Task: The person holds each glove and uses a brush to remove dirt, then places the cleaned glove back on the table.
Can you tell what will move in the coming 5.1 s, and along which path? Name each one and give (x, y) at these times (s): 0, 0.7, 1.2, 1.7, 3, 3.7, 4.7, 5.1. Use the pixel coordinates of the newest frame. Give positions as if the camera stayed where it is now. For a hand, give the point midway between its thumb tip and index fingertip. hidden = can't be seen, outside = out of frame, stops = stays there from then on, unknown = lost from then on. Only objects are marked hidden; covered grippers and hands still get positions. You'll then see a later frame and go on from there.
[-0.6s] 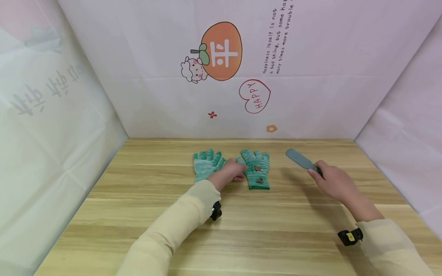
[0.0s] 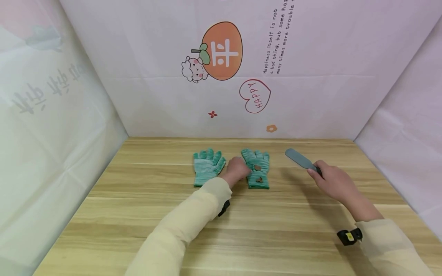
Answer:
green knit glove: (257, 168) (257, 168) (255, 168) (254, 168) (244, 164) (239, 164) stops
gray-blue cleaning brush: (307, 163) (307, 164) (307, 164) hidden (303, 164) (299, 164) (274, 165) (259, 171)
left hand: (252, 173) (254, 174) (250, 171) (248, 168) (245, 161) (238, 160) (233, 164) (236, 164)

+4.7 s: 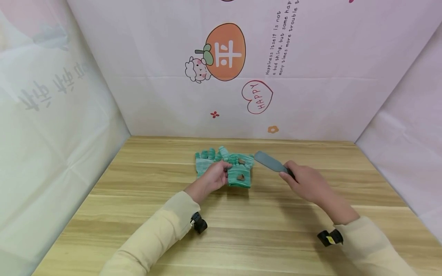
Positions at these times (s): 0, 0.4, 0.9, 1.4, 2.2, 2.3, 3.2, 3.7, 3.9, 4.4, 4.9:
gray-blue cleaning brush: (276, 166) (261, 171) (254, 176) (259, 177) (272, 178) (272, 177) (265, 166) (257, 164) (257, 164) (263, 164) (257, 165)
right hand: (287, 175) (272, 179) (267, 184) (270, 186) (284, 187) (284, 186) (276, 175) (267, 172) (267, 173) (273, 173) (267, 173)

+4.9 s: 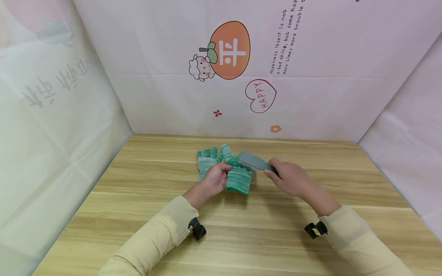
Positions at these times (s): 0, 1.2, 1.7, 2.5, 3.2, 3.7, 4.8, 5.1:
gray-blue cleaning brush: (260, 164) (253, 165) (259, 165) (248, 166) (259, 166) (265, 165) (279, 168) (281, 169)
right hand: (271, 172) (267, 173) (270, 173) (261, 172) (271, 174) (278, 175) (292, 178) (294, 179)

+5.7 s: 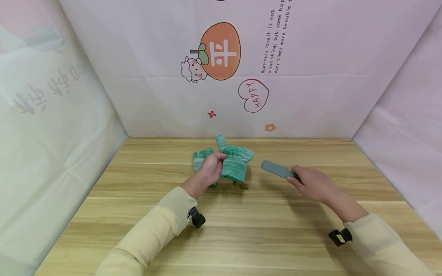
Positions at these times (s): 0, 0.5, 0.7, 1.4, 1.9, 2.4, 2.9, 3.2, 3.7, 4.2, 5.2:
green knit glove: (235, 159) (241, 152) (243, 150) (246, 150) (248, 150) (244, 157) stops
gray-blue cleaning brush: (282, 172) (284, 174) (285, 175) (291, 178) (293, 178) (293, 179) (294, 179) (294, 179) (293, 180) (291, 180) (288, 180)
left hand: (229, 152) (236, 147) (235, 144) (240, 142) (244, 142) (241, 149) (237, 154) (239, 154) (243, 154) (242, 154) (234, 150)
right hand: (295, 180) (297, 182) (297, 183) (302, 186) stops

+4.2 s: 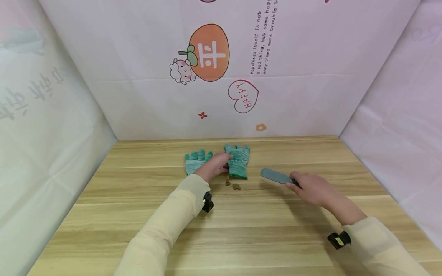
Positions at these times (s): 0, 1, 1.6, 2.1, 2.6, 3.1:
left hand: (234, 155) (226, 151) (224, 152) (224, 156) (221, 159) (217, 163)

